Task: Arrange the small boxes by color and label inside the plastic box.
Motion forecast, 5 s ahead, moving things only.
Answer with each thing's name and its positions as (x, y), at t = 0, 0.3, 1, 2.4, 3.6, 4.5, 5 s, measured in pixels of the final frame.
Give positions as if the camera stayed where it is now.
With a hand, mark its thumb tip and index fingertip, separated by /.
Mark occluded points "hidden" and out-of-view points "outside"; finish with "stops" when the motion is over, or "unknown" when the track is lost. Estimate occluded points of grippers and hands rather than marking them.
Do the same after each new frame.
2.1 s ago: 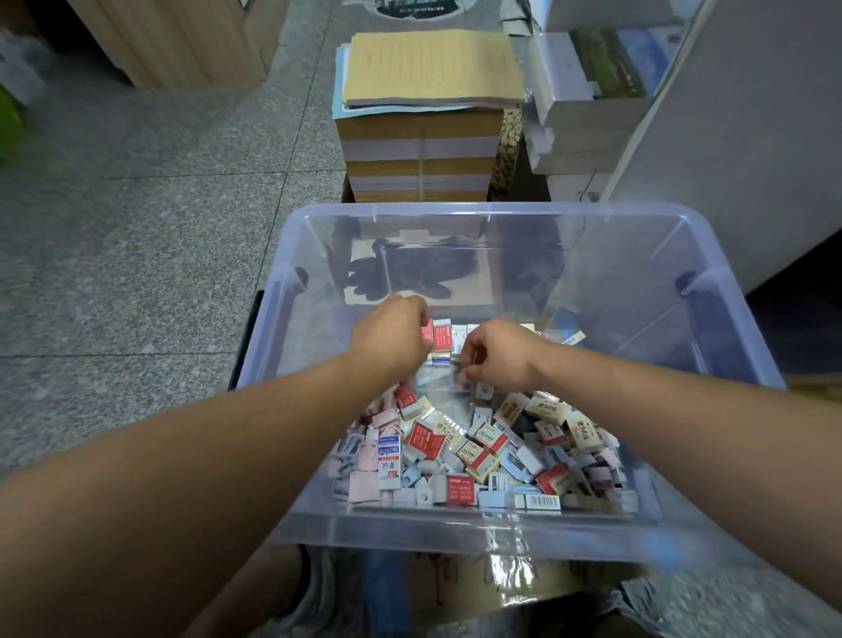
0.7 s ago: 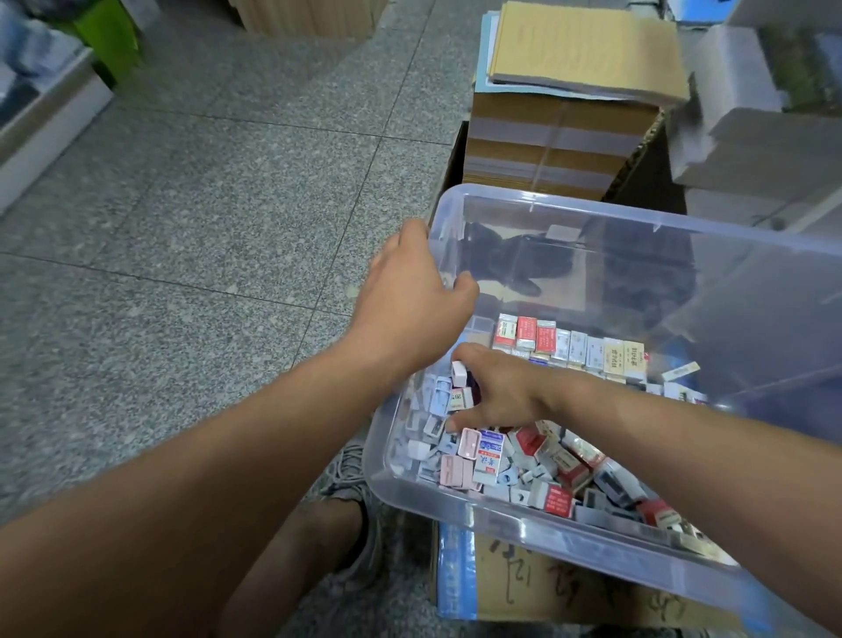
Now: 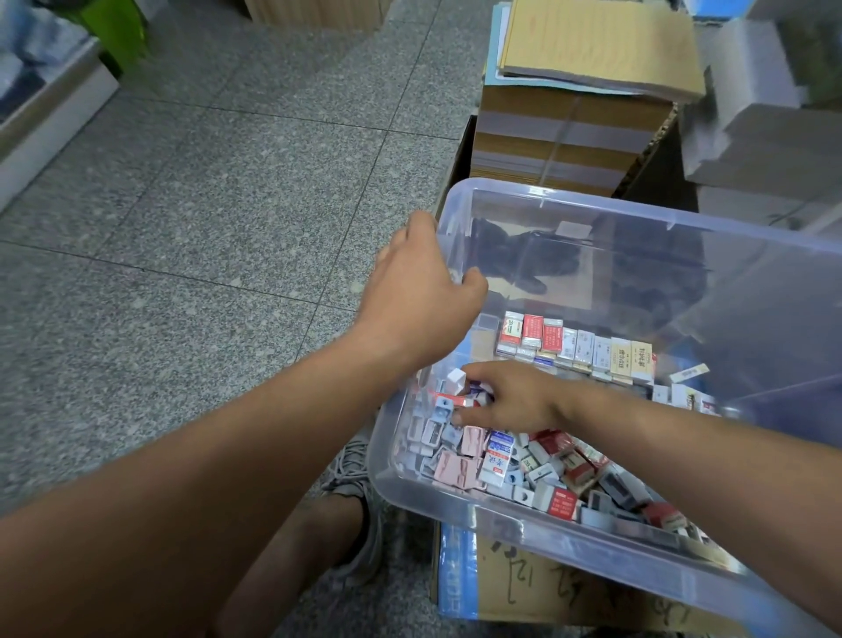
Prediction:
blue and white eraser box: hidden hidden (514, 380) (708, 398) (571, 337) stops
red and cream eraser box: hidden hidden hidden hidden hidden (619, 351) (589, 340)
blue and white eraser box: hidden hidden hidden (673, 396) (563, 349) (567, 338) (575, 331)
left hand: (477, 265)/(447, 237) (477, 265)/(447, 236) (474, 266)/(444, 240) (632, 384)/(642, 393) (618, 394)/(591, 359) (581, 381)/(580, 336) (593, 364)/(586, 338)
right hand: (450, 415)/(466, 405) (455, 408)/(455, 399) (489, 402)/(480, 389) (622, 423)/(637, 372) (565, 341)/(589, 360) (615, 362)/(627, 365) (598, 346)/(608, 364)

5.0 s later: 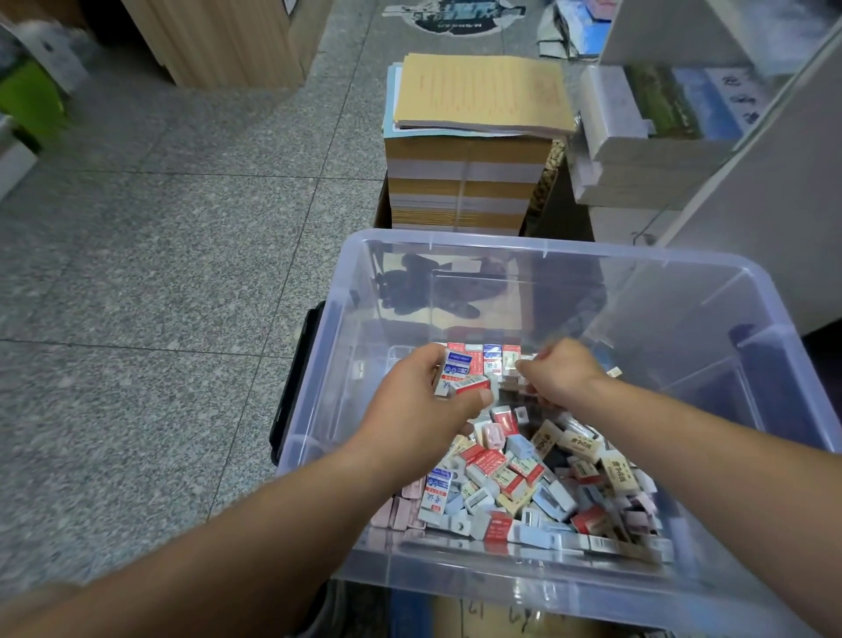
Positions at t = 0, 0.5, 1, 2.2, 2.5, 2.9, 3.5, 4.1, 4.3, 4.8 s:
red eraser box: (470, 385) (526, 363) stops
blue and white eraser box: (457, 366) (455, 380) (469, 382) (557, 357) (551, 365) stops
blue and white eraser box: (437, 491) (437, 491) (437, 491) (437, 491) (437, 491) (437, 491) (429, 483) (431, 484) (431, 483) (428, 475)
red and cream eraser box: hidden hidden hidden hidden hidden hidden hidden hidden (419, 481) (397, 474)
left hand: (491, 389)/(483, 366) (470, 389)/(472, 375) (470, 394)/(479, 381) (383, 308)/(358, 258) (383, 320)/(357, 273) (378, 310)/(356, 268) (391, 323)/(363, 286) (389, 317)/(364, 280) (386, 315)/(364, 280) (387, 317)/(363, 288)
right hand: (519, 365)/(531, 380) (539, 357)/(534, 366) (532, 357)/(538, 366) (555, 372)/(571, 373) (546, 374)/(566, 388) (425, 501)/(416, 454) (420, 526)/(396, 458) (423, 532)/(394, 477) (422, 529)/(397, 474) (413, 511)/(404, 470)

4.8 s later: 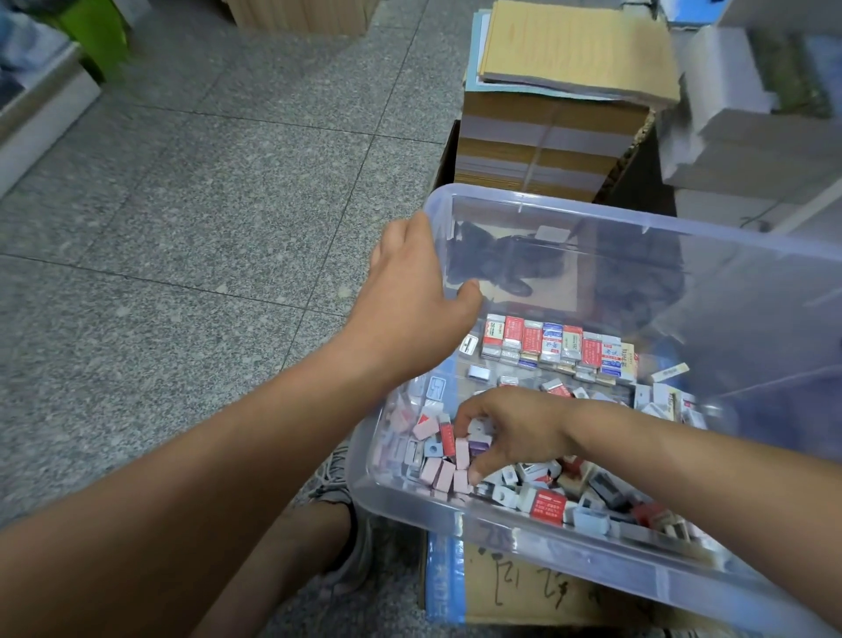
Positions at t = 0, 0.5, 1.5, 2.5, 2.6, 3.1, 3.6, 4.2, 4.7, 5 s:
blue and white eraser box: (479, 445) (475, 423) (499, 402) (655, 411) (647, 412) (602, 420) (598, 401) (588, 385) (609, 340) (527, 337)
red and cream eraser box: (447, 439) (447, 443) (468, 418) (596, 405) (597, 394) (569, 391) (550, 372) (544, 358) (529, 308) (477, 268)
pale blue-white eraser box: hidden hidden hidden hidden hidden (646, 406) (657, 358) (641, 351) stops
left hand: (472, 278)/(448, 246) (471, 278)/(446, 242) (469, 277)/(442, 235) (625, 468)/(619, 403) (618, 449)/(609, 404) (582, 424)/(600, 404) (577, 398)/(581, 387) (570, 384)/(570, 370) (547, 304)/(553, 329) (479, 235)/(476, 265)
right hand: (464, 478)/(454, 437) (453, 440)/(432, 404) (468, 409)/(474, 412) (598, 400)/(610, 405) (591, 397)/(602, 399) (594, 401)/(594, 400) (650, 360)/(650, 350) (632, 335)/(636, 358) (619, 324)/(608, 326) (524, 356)/(528, 334)

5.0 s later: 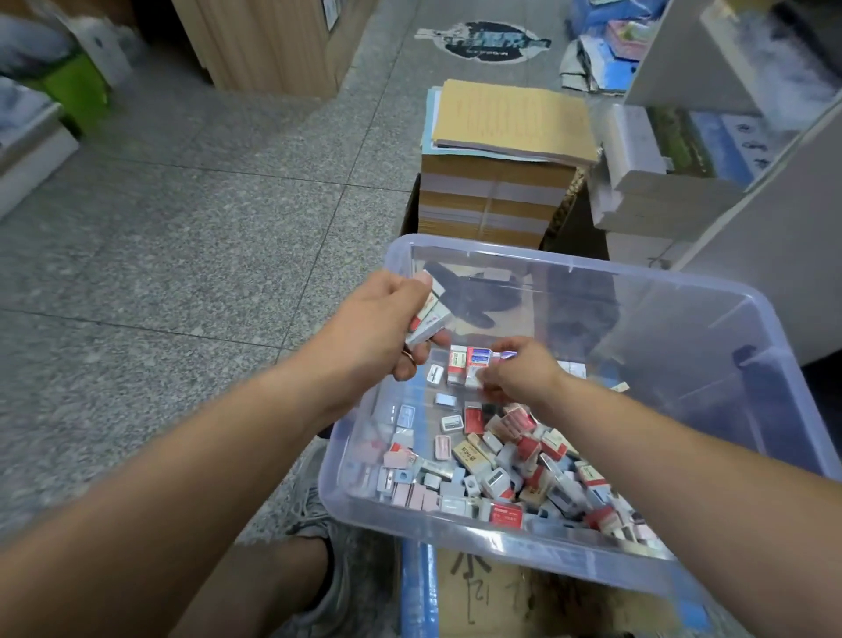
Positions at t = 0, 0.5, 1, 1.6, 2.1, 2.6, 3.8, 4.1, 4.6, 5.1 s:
blue and white eraser box: (482, 363) (461, 353) (462, 359) (458, 358) stops
red and cream eraser box: (424, 305) (425, 309) (434, 311) (504, 349) (474, 359) stops
pale blue-white eraser box: (432, 324) (441, 322) (447, 322) (450, 325) (454, 313) (465, 318) (490, 358) stops
left hand: (425, 279)/(425, 302) (426, 291)/(427, 301) (431, 322)/(429, 305) (451, 328)/(443, 318) (443, 323)/(443, 307) (469, 317)/(454, 314) (418, 308)/(394, 278) stops
right hand: (481, 381)/(483, 361) (467, 358)/(472, 365) (465, 338)/(469, 355) (500, 331)/(493, 340) (467, 362)/(485, 369) (470, 304)/(463, 313) (471, 407)/(481, 411) (470, 428)/(474, 420) (450, 451)/(454, 447) (456, 489)/(455, 463)

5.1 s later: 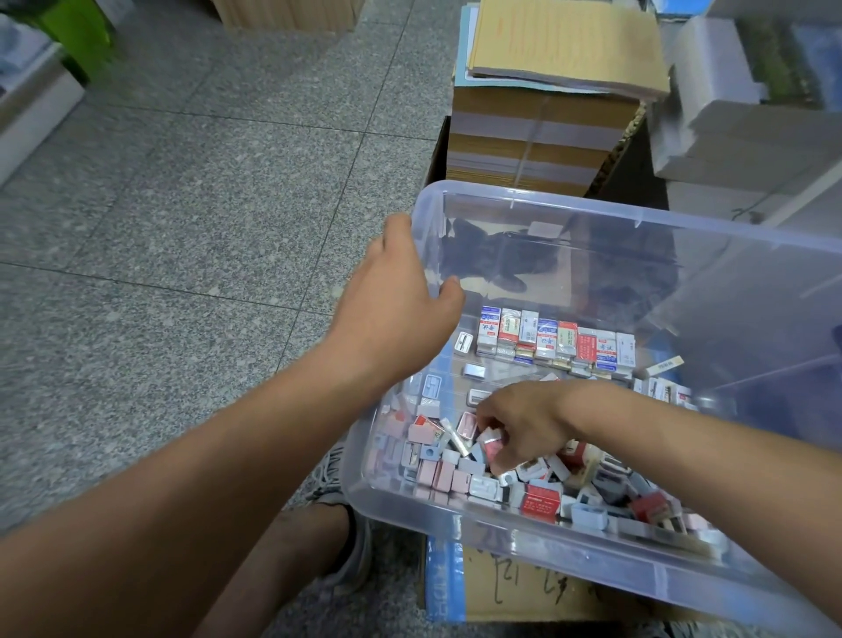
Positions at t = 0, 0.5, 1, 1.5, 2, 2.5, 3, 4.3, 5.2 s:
red and cream eraser box: (492, 446) (507, 448) (529, 412) (602, 384) (595, 373) (612, 365) (560, 339) (554, 332) (554, 332)
red eraser box: hidden hidden hidden hidden (556, 387) (544, 377) (552, 377) (549, 371) (556, 338)
tan eraser box: hidden hidden hidden hidden (546, 357) (523, 353) (526, 354) (512, 355) (513, 356)
tan eraser box: (496, 447) (491, 452) (513, 414) (611, 450) (579, 413) (538, 406) (539, 400) (538, 401) (532, 390)
left hand: (455, 273)/(424, 228) (455, 273)/(420, 222) (448, 284)/(416, 237) (597, 426)/(614, 370) (572, 377)/(569, 372) (544, 380)/(554, 365) (544, 376)/(554, 364) (552, 382)/(551, 361) (521, 392)/(530, 346)
right hand: (489, 470)/(488, 440) (512, 467)/(492, 439) (534, 429)/(524, 396) (575, 414)/(581, 374) (574, 372)/(572, 357) (611, 363)/(606, 339) (568, 325)/(573, 328) (568, 387)/(568, 375) (555, 328)/(552, 339)

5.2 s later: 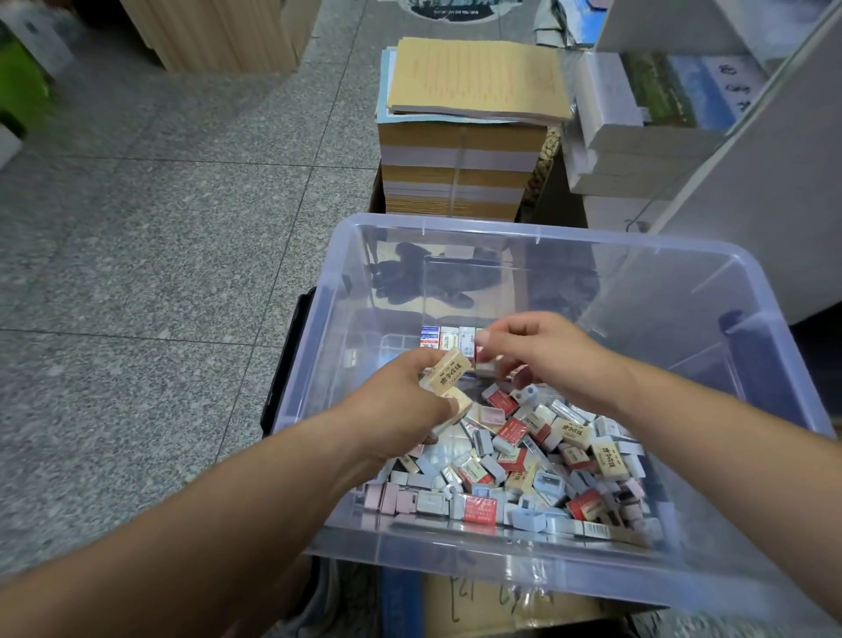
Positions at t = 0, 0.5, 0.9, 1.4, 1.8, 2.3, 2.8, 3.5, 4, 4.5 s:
red eraser box: (484, 351) (505, 343) stops
tan eraser box: (445, 372) (530, 343) (525, 350) stops
tan eraser box: (454, 404) (465, 411) (459, 400) (463, 394) (514, 367) (545, 353) stops
left hand: (450, 406)/(458, 361) (457, 424)/(458, 383) (475, 420)/(455, 389) (460, 407)/(466, 378) (472, 389)/(463, 384) (458, 380)/(455, 383) (370, 317)/(349, 266) (372, 308)/(361, 274) (373, 308)/(364, 280) (373, 307)/(366, 282)
right hand: (476, 342)/(477, 353) (542, 337)/(547, 334) (526, 336)/(534, 340) (523, 327)/(528, 347) (517, 363)/(523, 369) (542, 346)/(553, 355) (491, 405)/(501, 405) (460, 442)/(464, 417) (466, 461)/(464, 453) (427, 457)/(426, 426)

